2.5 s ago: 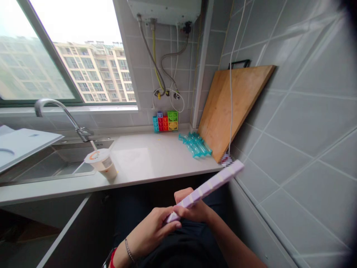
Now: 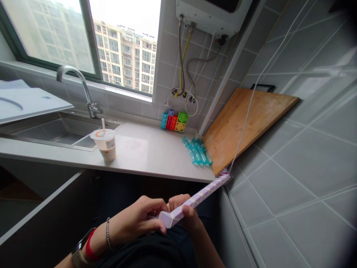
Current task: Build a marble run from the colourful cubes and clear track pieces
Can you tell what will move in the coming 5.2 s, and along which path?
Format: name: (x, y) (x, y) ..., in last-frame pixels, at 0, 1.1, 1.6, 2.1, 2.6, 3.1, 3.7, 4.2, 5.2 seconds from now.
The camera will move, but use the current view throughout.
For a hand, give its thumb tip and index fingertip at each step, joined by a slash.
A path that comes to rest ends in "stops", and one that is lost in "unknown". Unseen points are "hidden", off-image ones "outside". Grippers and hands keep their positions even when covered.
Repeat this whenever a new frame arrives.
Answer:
purple and white snake puzzle: (195, 199) (217, 202) (225, 203) (200, 196) (199, 190) (230, 209) (230, 214) (203, 198) (224, 205)
left hand: (169, 232)/(164, 223) (169, 203)/(167, 209) (168, 220)/(166, 218) (167, 228)/(165, 217) (170, 216)/(170, 213) (168, 208)/(163, 222) (166, 210)/(163, 208) (164, 221)/(163, 214) (168, 208)/(162, 210)
right hand: (182, 207)/(180, 219) (168, 204)/(179, 210) (167, 208)/(177, 213) (178, 206)/(179, 217) (170, 205)/(175, 214) (162, 220)/(176, 214) (168, 200)/(176, 206) (176, 208)/(175, 216) (168, 213)/(170, 213)

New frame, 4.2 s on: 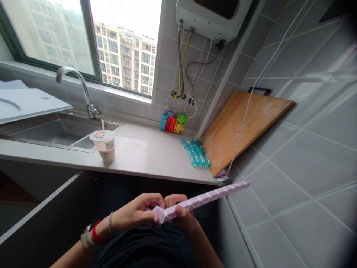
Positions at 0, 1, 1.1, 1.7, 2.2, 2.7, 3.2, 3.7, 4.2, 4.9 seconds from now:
purple and white snake puzzle: (202, 199) (223, 206) (242, 214) (233, 220) (205, 201) (200, 193) (242, 225) (214, 223) (208, 198) (215, 208)
left hand: (164, 222)/(162, 215) (168, 209)/(161, 211) (167, 208)/(160, 213) (163, 206)/(161, 203) (156, 208)/(158, 213) (164, 216)/(165, 207) (166, 207)/(166, 207) (163, 205)/(166, 198) (157, 197)/(159, 214) (155, 190)/(151, 209)
right hand: (176, 209)/(175, 217) (168, 214)/(170, 215) (160, 218)/(167, 215) (169, 203)/(172, 207) (169, 213)/(169, 214) (171, 203)/(172, 213) (165, 212)/(173, 209) (166, 204)/(168, 201) (170, 207)/(173, 214) (158, 208)/(160, 210)

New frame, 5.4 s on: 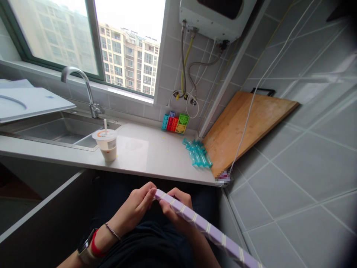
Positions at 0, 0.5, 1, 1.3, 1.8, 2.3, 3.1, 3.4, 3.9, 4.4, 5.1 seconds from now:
purple and white snake puzzle: (204, 226) (223, 212) (210, 203) (202, 187) (154, 173) (142, 148) (140, 139) (138, 142) stops
left hand: (157, 191)/(154, 201) (158, 199)/(156, 198) (154, 194)/(148, 208) (150, 196)/(157, 192) (158, 178)/(159, 176) (144, 149)/(142, 151) (141, 142)/(137, 139) (155, 157)/(157, 152) (157, 159)/(157, 161) (155, 157)/(156, 159) (156, 161)/(157, 163)
right hand: (162, 203)/(166, 205) (166, 194)/(162, 195) (164, 199)/(161, 195) (154, 223)/(156, 218) (153, 198)/(152, 195) (169, 181)/(167, 180) (179, 164)/(176, 166) (179, 164)/(177, 167) (181, 163)/(179, 166) (183, 158)/(183, 159) (193, 153)/(196, 150)

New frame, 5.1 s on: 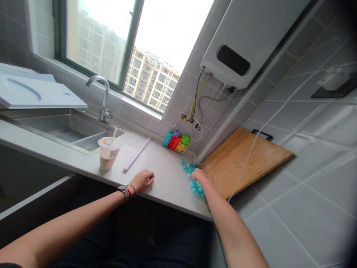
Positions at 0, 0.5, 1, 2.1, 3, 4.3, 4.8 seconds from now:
short straight clear teal track: hidden (173, 175) (171, 164) (176, 161) (156, 151) (150, 147) (151, 143)
medium straight clear teal track: hidden (169, 179) (168, 156) (165, 157) (162, 157) (160, 155) (160, 155)
left hand: (153, 178)/(153, 181) (161, 185)/(161, 170) (170, 151)/(169, 156) (168, 155)/(165, 157) (167, 156)/(165, 160) (160, 151)/(162, 155) (160, 151)/(162, 155)
right hand: (191, 177)/(194, 175) (172, 179)/(172, 173) (169, 156)/(169, 157) (176, 157)/(175, 157) (153, 146)/(158, 145) (154, 144)/(156, 143) (155, 140)/(156, 142)

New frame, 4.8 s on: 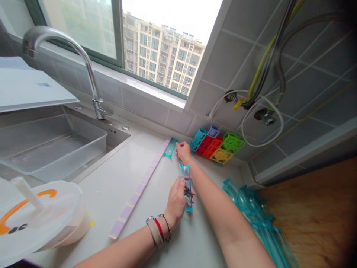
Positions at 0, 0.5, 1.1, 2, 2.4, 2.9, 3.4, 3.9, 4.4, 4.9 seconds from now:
medium straight clear teal track: (186, 188) (180, 178) (172, 173) stops
curved clear teal track: hidden hidden hidden (195, 193) (190, 197) (193, 199) (196, 201) (199, 202) stops
curved clear teal track: hidden hidden (238, 193) (211, 199) (225, 189) (227, 195) (229, 197) (223, 193) (220, 193) (220, 193)
curved clear teal track: hidden hidden hidden hidden hidden hidden hidden (260, 204) (258, 201) (244, 185)
left hand: (185, 177)/(190, 180) (183, 178)/(183, 167) (172, 173)/(175, 163) (210, 199)/(203, 197) (204, 193)/(197, 183) (206, 198)/(199, 186) (204, 194)/(198, 185) (200, 192)/(198, 192) (203, 197)/(201, 197) (205, 198)/(202, 197)
right hand: (176, 144)/(178, 146) (194, 164)/(193, 168) (235, 194)/(233, 190) (210, 205)/(211, 191) (224, 195)/(224, 189) (224, 195)/(225, 191) (202, 208)/(203, 211) (223, 195)/(220, 192) (240, 201)/(235, 199) (243, 195)/(239, 179)

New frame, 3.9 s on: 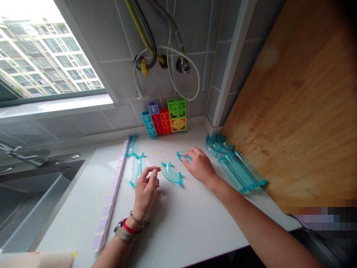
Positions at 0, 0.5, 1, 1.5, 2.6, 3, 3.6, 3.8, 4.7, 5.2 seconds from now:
curved clear teal track: hidden hidden hidden (159, 164) (143, 164) (151, 176) (146, 176) (144, 176) (136, 177) (136, 177)
curved clear teal track: (214, 146) (214, 144) (189, 141) (165, 167) (176, 142) (160, 155) (147, 157) (149, 155) stops
short straight clear teal track: hidden hidden hidden hidden hidden hidden hidden hidden (200, 153) (213, 147)
left hand: (158, 170)/(160, 170) (161, 172)/(164, 173) (162, 172)/(164, 172) (166, 175)/(167, 172) (152, 168)/(151, 170) (160, 171)/(157, 169) (159, 172)/(150, 161) (156, 181)/(153, 172) (171, 185)/(171, 198) (166, 180)/(169, 191)
right hand: (184, 159)/(183, 157) (204, 153)/(202, 153) (195, 148)/(188, 138) (169, 173)/(166, 166) (177, 145)/(178, 143) (164, 152)/(163, 150) (154, 153)/(155, 151) (153, 152)/(152, 153) (176, 144)/(178, 141) (219, 148)/(221, 145)

